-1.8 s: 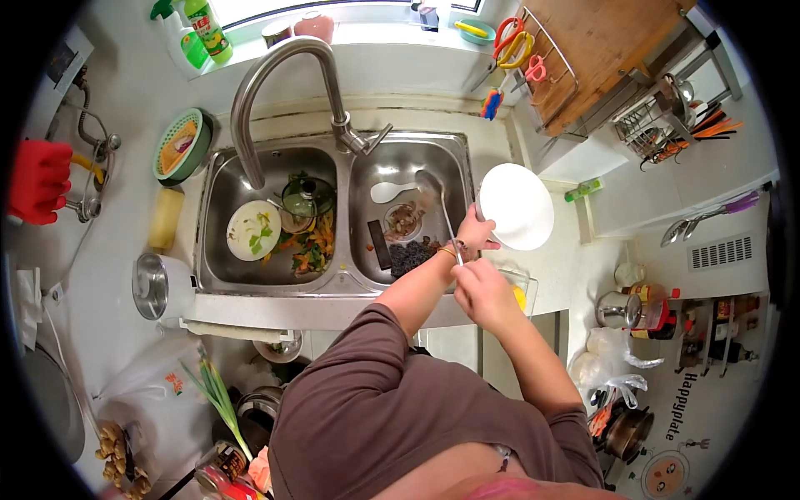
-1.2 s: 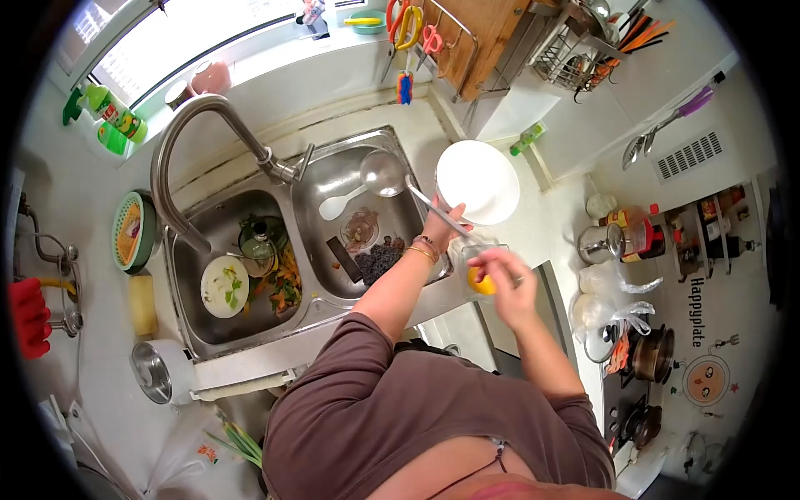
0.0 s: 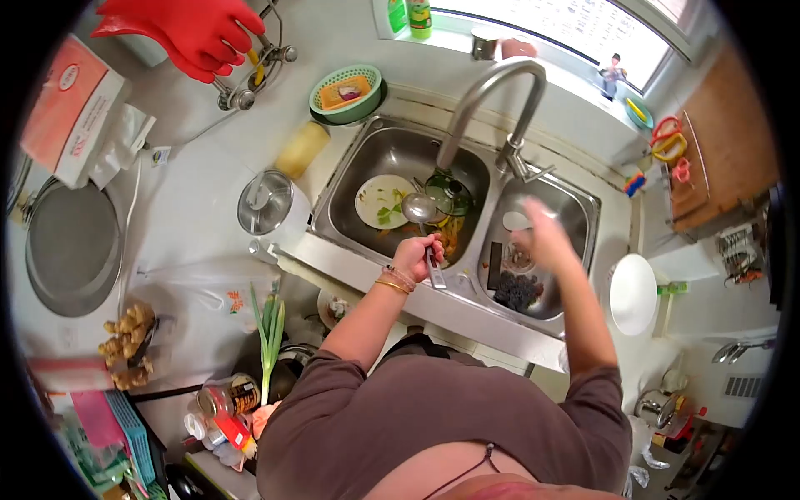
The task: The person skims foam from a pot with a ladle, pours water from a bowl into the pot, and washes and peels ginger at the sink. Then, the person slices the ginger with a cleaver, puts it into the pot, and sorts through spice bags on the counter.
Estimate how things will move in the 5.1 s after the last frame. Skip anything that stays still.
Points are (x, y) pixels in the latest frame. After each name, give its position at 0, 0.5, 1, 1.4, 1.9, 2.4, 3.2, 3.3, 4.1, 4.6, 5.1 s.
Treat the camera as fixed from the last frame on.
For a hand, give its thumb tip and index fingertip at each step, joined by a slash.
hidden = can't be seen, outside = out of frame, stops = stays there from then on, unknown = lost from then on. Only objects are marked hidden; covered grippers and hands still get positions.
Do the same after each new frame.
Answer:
steel ladle: (425, 237) (411, 224) (405, 226) (416, 225) (406, 232) (475, 240) (597, 264) (598, 262) (595, 237) hidden hidden
left hand: (431, 235)/(437, 235) (418, 222)/(426, 224) (409, 234)/(403, 229) (421, 238)/(419, 234) (405, 251)/(402, 246) (469, 250)/(467, 251) (434, 277)/(434, 276) (417, 279)/(417, 277) (339, 309)/(336, 302) (170, 391)/(165, 393) (145, 388)/(130, 392)
right hand: (519, 235)/(527, 201) (550, 187)/(551, 173) (545, 202)/(550, 177) (551, 199)/(553, 178) (556, 202)/(554, 174) (467, 288)/(469, 272) (579, 289)/(585, 287) (580, 284)/(586, 281) (579, 278)/(585, 276) (366, 297)/(356, 288) (158, 380)/(147, 377)

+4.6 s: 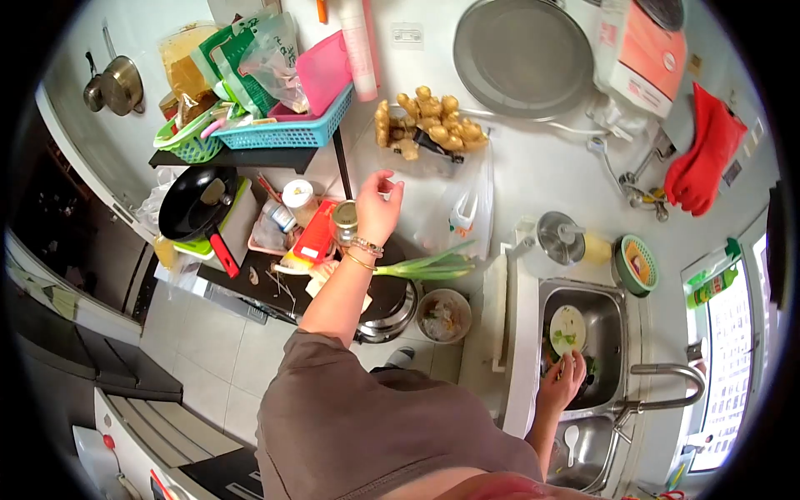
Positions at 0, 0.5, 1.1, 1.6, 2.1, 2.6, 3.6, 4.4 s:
large knobby ginger root: (384, 124) (384, 124) (374, 122) (369, 128) (356, 139) (367, 193) (350, 200) (356, 135)
left hand: (400, 185)/(391, 177) (381, 146)/(366, 124) (381, 134)/(371, 120) (372, 139)/(370, 135) (359, 152)/(359, 143) (363, 201)/(367, 193) (346, 207)/(351, 201) (355, 153)/(347, 135)
right hand: (562, 366)/(567, 356) (418, 173)/(418, 157) (406, 156)/(407, 142) (411, 165)/(410, 146) (407, 168)/(409, 148) (390, 121)/(395, 122) (382, 135)/(385, 136) (433, 161)/(424, 137)

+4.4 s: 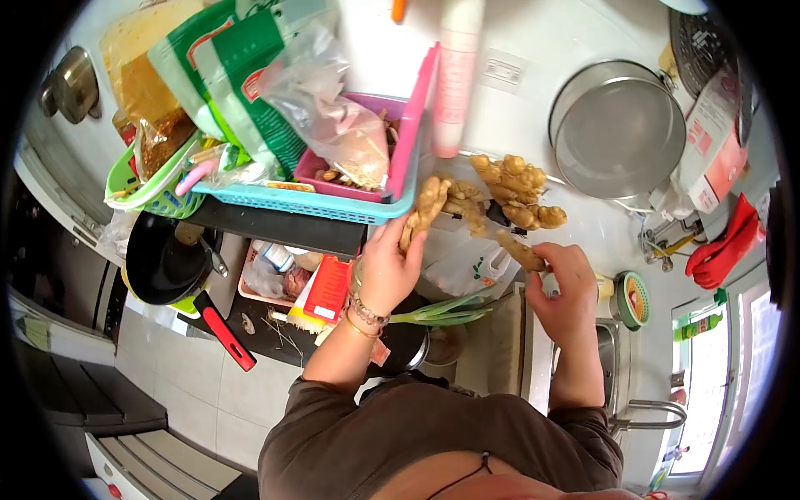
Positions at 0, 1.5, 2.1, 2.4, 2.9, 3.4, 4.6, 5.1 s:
large knobby ginger root: (425, 210) (473, 176) (435, 163) (424, 163) (430, 163) (444, 161) hidden hidden
small ginger piece: (522, 254) (561, 317) (562, 324) (556, 321) (546, 321) (558, 317) (604, 406) (597, 408)
flat dark metal peeler: hidden hidden hidden hidden hidden hidden (580, 457) (555, 444)
left hand: (422, 235)/(413, 208) (447, 189)/(445, 171) (432, 177)/(425, 163) (427, 172)/(420, 156) (439, 170)/(442, 163) (435, 179)/(422, 144) (614, 399)/(611, 403) (604, 403)/(603, 406)
right hand: (539, 279)/(541, 254) (572, 338)/(579, 317) (570, 347)/(579, 328) (564, 343)/(573, 324) (556, 344)/(562, 326) (566, 332)/(568, 316) (613, 455)/(619, 454) (534, 445)/(533, 449)

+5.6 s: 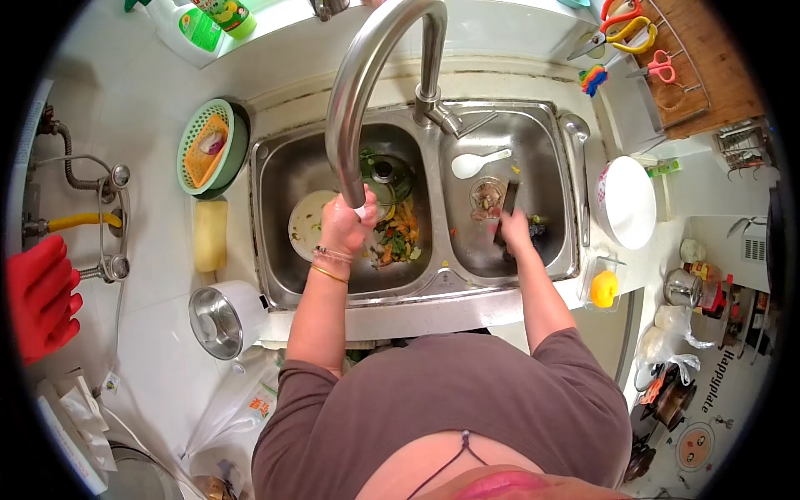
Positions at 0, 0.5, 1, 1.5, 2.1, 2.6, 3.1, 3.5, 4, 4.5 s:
curved steel faucet spout: (375, 37) (466, 75) (564, 61) stops
small ginger piece: (415, 190) (454, 174) (498, 158) (493, 207) (541, 193) (512, 205) (468, 210) (474, 212) stops
flat dark metal peeler: (508, 207) (519, 171) (539, 185) (544, 170) (601, 187) (565, 167) (509, 168) (512, 175) (514, 177) (509, 181)
left hand: (349, 184)/(365, 186) (433, 185)/(447, 188) (506, 144)/(508, 151) (486, 187)/(500, 194) (547, 197)/(548, 196) (512, 218)/(515, 206) (460, 208)/(467, 211) (465, 210)/(478, 202) (468, 201)/(474, 210) (477, 211)/(483, 209)
right hand: (501, 211)/(499, 212) (502, 181)/(502, 176) (518, 151)/(512, 154) (523, 163)/(515, 159) (568, 177)/(568, 174) (533, 163)/(536, 164) (487, 165)/(487, 163) (495, 165)/(496, 165) (491, 172)/(494, 174) (497, 167)/(502, 175)

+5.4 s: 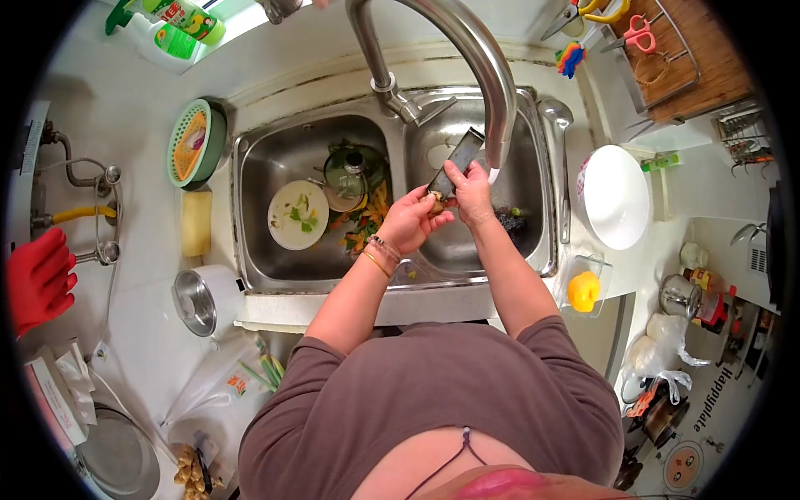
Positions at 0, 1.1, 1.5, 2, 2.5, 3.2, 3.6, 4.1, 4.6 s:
flat dark metal peeler: (456, 162) (458, 165) (473, 171) (499, 164) (468, 168) (503, 171) (469, 165) (471, 165) (476, 174)
left hand: (431, 194)/(442, 190) (421, 190)/(432, 199) (432, 200)/(431, 205) (433, 197)/(432, 197) (444, 197)/(449, 195) (435, 199)/(433, 190) (435, 200)/(432, 189) (423, 202)/(418, 191) (423, 196)/(422, 194)
right hand: (447, 162)/(450, 162) (450, 162)/(458, 162) (476, 158)/(486, 165) (483, 162)/(487, 168) (466, 163)/(470, 169) (486, 166)/(491, 176) (469, 159)/(473, 168) (466, 162)/(471, 171) (475, 161)/(479, 173)

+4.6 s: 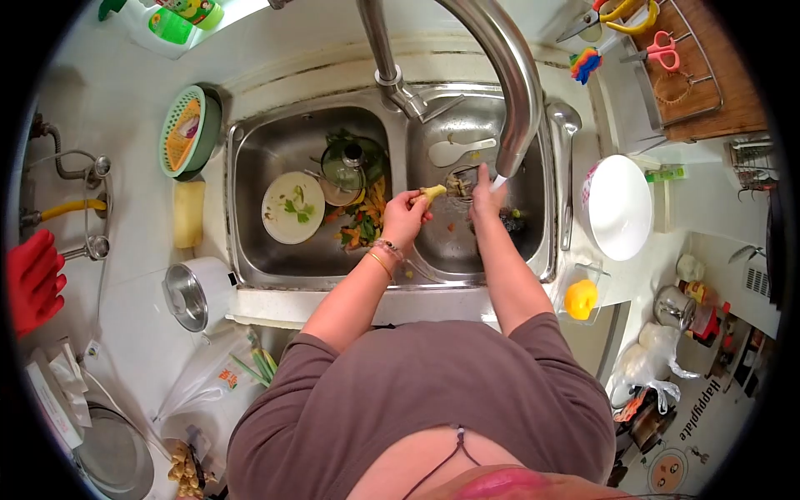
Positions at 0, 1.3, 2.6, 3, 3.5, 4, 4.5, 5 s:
small ginger piece: (432, 194) (430, 198) (446, 191) (463, 194) (445, 193) stops
flat dark metal peeler: (479, 174) (458, 166) (477, 150) (492, 172) (476, 164) (471, 165) (471, 171) (478, 163)
left hand: (424, 195)/(423, 192) (419, 193)/(428, 197) (452, 200)/(456, 194) (463, 207)/(466, 202) (445, 201)/(448, 201) (441, 208)/(445, 206) (440, 204)/(441, 185) (445, 199)/(443, 189)
right hand: (479, 161)/(482, 173) (454, 162)/(459, 173) (463, 162)/(466, 155) (490, 163)/(495, 166) (471, 165)/(480, 173) (463, 171)/(470, 171) (465, 169)/(459, 168) (471, 164)/(471, 162)

